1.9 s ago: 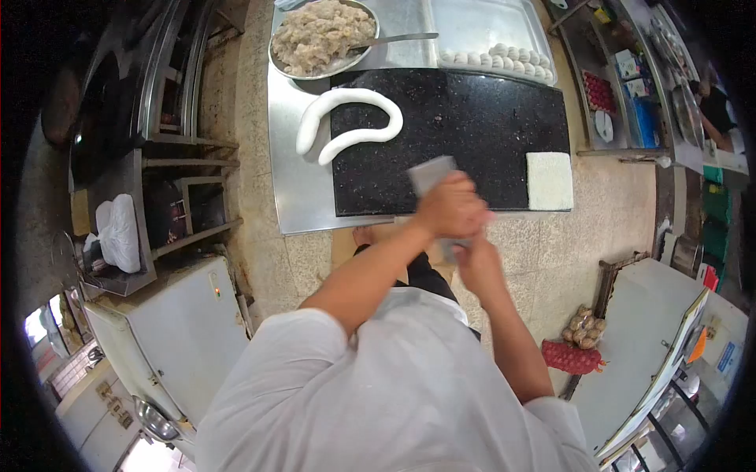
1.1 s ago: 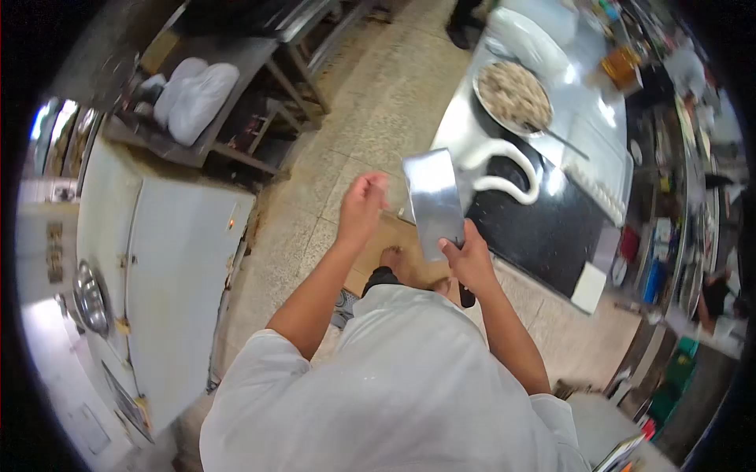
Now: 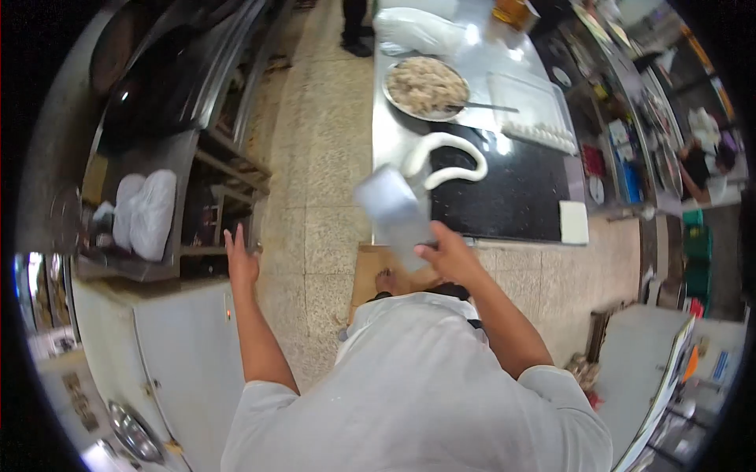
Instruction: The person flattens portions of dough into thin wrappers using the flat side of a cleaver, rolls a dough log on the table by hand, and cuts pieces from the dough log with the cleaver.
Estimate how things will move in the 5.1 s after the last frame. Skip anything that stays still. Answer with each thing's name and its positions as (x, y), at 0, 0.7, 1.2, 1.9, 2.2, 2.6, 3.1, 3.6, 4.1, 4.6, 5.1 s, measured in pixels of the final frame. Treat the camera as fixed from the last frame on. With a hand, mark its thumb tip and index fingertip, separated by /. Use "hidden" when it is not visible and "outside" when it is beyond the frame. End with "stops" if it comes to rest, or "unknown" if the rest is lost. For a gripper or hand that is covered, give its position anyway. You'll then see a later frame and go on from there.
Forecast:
black-handled cleaver: (397, 219) (425, 257) (515, 212) (546, 340) (547, 333) (549, 339) (539, 342) (523, 374) (530, 366) (535, 332) (504, 409)
steel-handled cleaver: hidden hidden hidden (524, 422) (524, 422) (515, 421) (509, 425) (515, 407) (524, 332) (489, 384) (480, 432)
peach-colored cloth: hidden hidden hidden (487, 425) (487, 425) (487, 425) (485, 429) (490, 412) (502, 365) (497, 371) (462, 439)
left hand: (251, 239)/(243, 226) (273, 247)/(267, 249) (420, 237)/(421, 221) (495, 358)/(500, 352) (497, 353)/(503, 345) (504, 362)/(507, 353) (497, 360)/(499, 353) (476, 376)/(486, 372) (489, 364)/(491, 352) (493, 352)/(493, 349) (460, 413)/(466, 410)
right hand: (417, 244)/(423, 233) (446, 274)/(444, 255) (515, 238)/(512, 229) (521, 400)/(521, 399) (450, 425)/(446, 426) (453, 423)/(462, 432) (443, 425)/(458, 436) (439, 417)/(455, 420) (459, 389)/(481, 383) (444, 395)/(461, 387) (397, 439)/(414, 441)

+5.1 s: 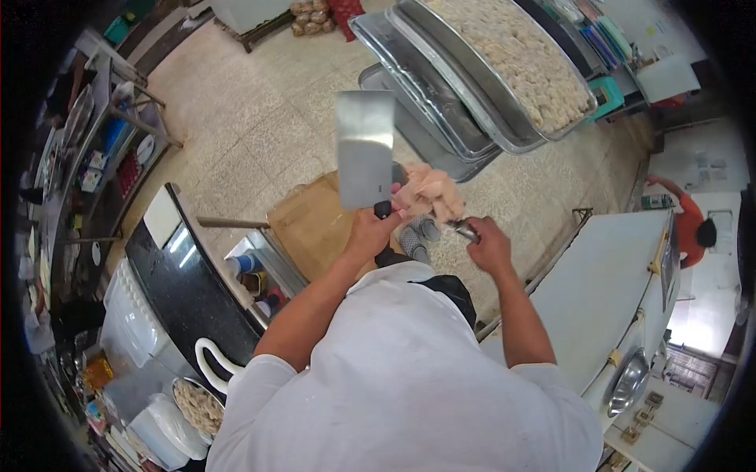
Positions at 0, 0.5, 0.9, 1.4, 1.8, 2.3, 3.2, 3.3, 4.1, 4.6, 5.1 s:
black-handled cleaver: (366, 156) (272, 199) (265, 218) (255, 228) (209, 313) (292, 435) (401, 413) (399, 428) (225, 360) (365, 411) (390, 407)
steel-handled cleaver: (408, 183) (440, 162) (429, 155) (353, 173) (214, 253) (233, 403) (368, 459) (350, 467) (182, 343) (329, 451) (361, 440)
peach-colored cloth: (430, 194) (441, 156) (441, 158) (441, 158) (441, 158) hidden hidden hidden hidden hidden hidden
left hand: (401, 210)/(396, 202) (327, 228)/(322, 229) (316, 232)/(317, 237) (297, 260)/(296, 252) (261, 335)/(247, 317) (313, 416)/(302, 409) (396, 398)/(386, 398) (391, 406)/(384, 405) (233, 329)/(233, 326) (376, 389)/(364, 386) (397, 388)/(386, 385)
right hand: (475, 239)/(468, 218) (493, 189)/(495, 181) (470, 188)/(467, 173) (382, 216)/(381, 205) (261, 277)/(252, 268) (243, 394)/(240, 393) (353, 430)/(346, 429) (343, 428)/(336, 426) (190, 312)/(189, 312) (319, 430)/(307, 423) (345, 428)/(334, 428)

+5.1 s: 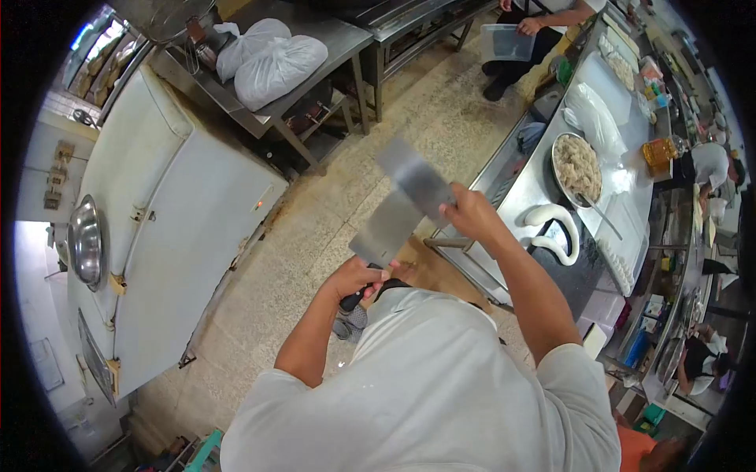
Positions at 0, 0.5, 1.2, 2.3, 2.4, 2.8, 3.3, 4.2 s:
black-handled cleaver: (385, 231) (376, 235) (543, 291) (588, 421) (584, 424) (583, 424) (584, 444) (580, 433)
steel-handled cleaver: (418, 182) (401, 196) (572, 291) (570, 445) (567, 448) (570, 442) (577, 434) (563, 461)
left hand: (386, 274)/(393, 262) (382, 270)/(389, 258) (525, 319)/(523, 312) (602, 402)/(604, 403) (599, 405)/(601, 405) (595, 410)/(598, 410) (594, 419)/(596, 419) (590, 414)/(593, 413)
right hand: (442, 206)/(454, 199) (427, 218)/(432, 214) (561, 323)/(560, 314) (559, 450)/(556, 453) (558, 450)/(554, 453) (557, 448)/(554, 450) (564, 441)/(560, 443) (554, 460)/(549, 463)

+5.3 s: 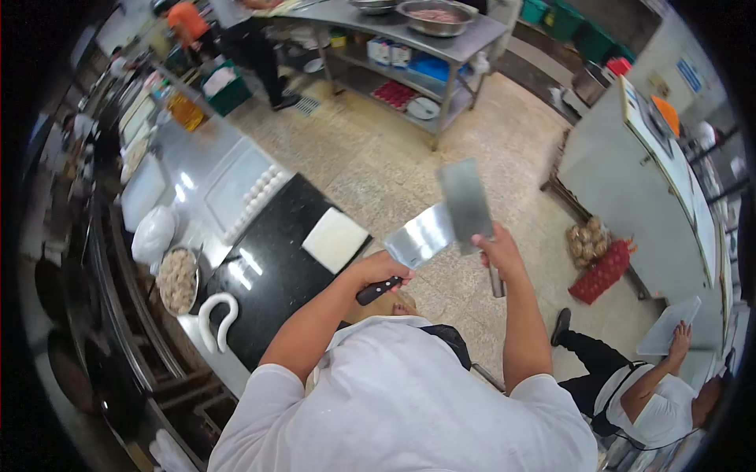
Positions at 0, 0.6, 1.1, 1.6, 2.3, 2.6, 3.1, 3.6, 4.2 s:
black-handled cleaver: (417, 238) (387, 252) (230, 310) (208, 360) (251, 314) (306, 355) (301, 363) (295, 356) (303, 345)
steel-handled cleaver: (468, 209) (483, 189) (248, 246) (196, 252) (382, 357) (441, 446) (469, 430) (474, 430) outside
left hand: (413, 271)/(410, 273) (380, 293)/(372, 301) (250, 342)/(257, 348) (227, 371)/(237, 372) (255, 350)/(267, 334) (303, 383)/(304, 388) (302, 391)/(305, 387) (298, 380)/(299, 390) (284, 374)/(300, 373)
right hand: (472, 237)/(475, 233) (479, 214)/(487, 204) (311, 261)/(313, 241) (262, 266)/(266, 259) (380, 396)/(389, 396) (411, 462)/(423, 464) (442, 443)/(462, 443) (446, 444)/(462, 445) (288, 396)/(296, 376)

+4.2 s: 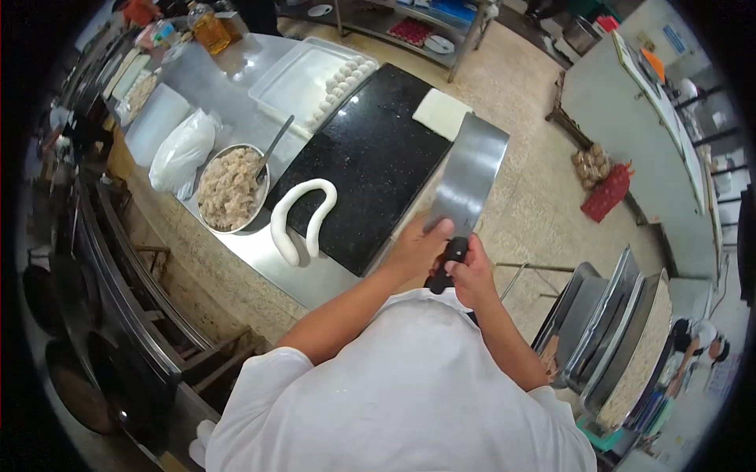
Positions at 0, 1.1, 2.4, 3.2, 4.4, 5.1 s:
black-handled cleaver: (470, 183) (475, 107) (361, 188) (328, 229) (364, 232) (326, 236)
long white dough log: (312, 184) (312, 184) (287, 192) (286, 176) stops
left hand: (453, 221)/(456, 228) (380, 247)/(383, 255) (299, 206)/(293, 204) (316, 234)/(306, 228) (303, 230)/(295, 231) (312, 237)/(304, 233)
right hand: (445, 262)/(450, 234) (487, 131)/(482, 137) (398, 213)/(400, 209) (378, 244)/(378, 237) (400, 252)/(400, 249) (376, 252)/(375, 243)

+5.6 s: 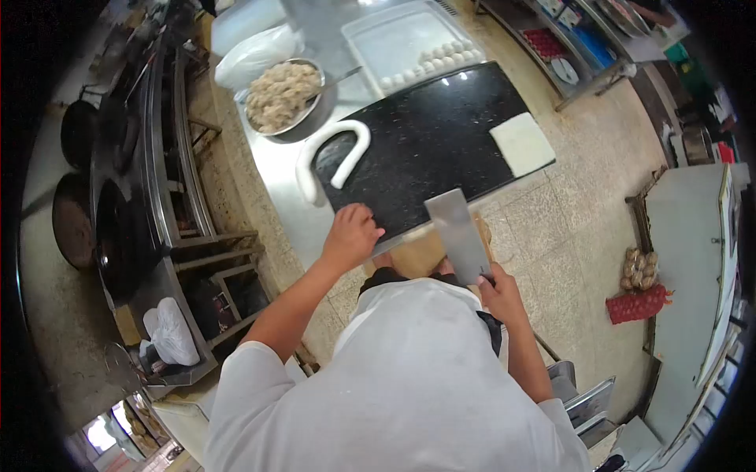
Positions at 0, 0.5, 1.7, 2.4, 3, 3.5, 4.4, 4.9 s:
black-handled cleaver: (459, 240) (520, 151) (427, 206) (422, 233) (434, 220) (437, 223) (419, 233) (455, 208)
left hand: (379, 226)/(370, 219) (445, 212)/(455, 179) (446, 202)/(472, 178) (434, 244)/(462, 225) (450, 227)/(473, 204) (455, 230)/(476, 206) (435, 238)/(463, 216) (473, 165)/(470, 136)
right hand: (478, 277)/(482, 276) (526, 174)/(522, 183) (433, 227)/(451, 231) (422, 265)/(445, 251) (438, 247)/(458, 239) (440, 254)/(458, 243) (420, 249)/(445, 232) (444, 237)/(471, 227)

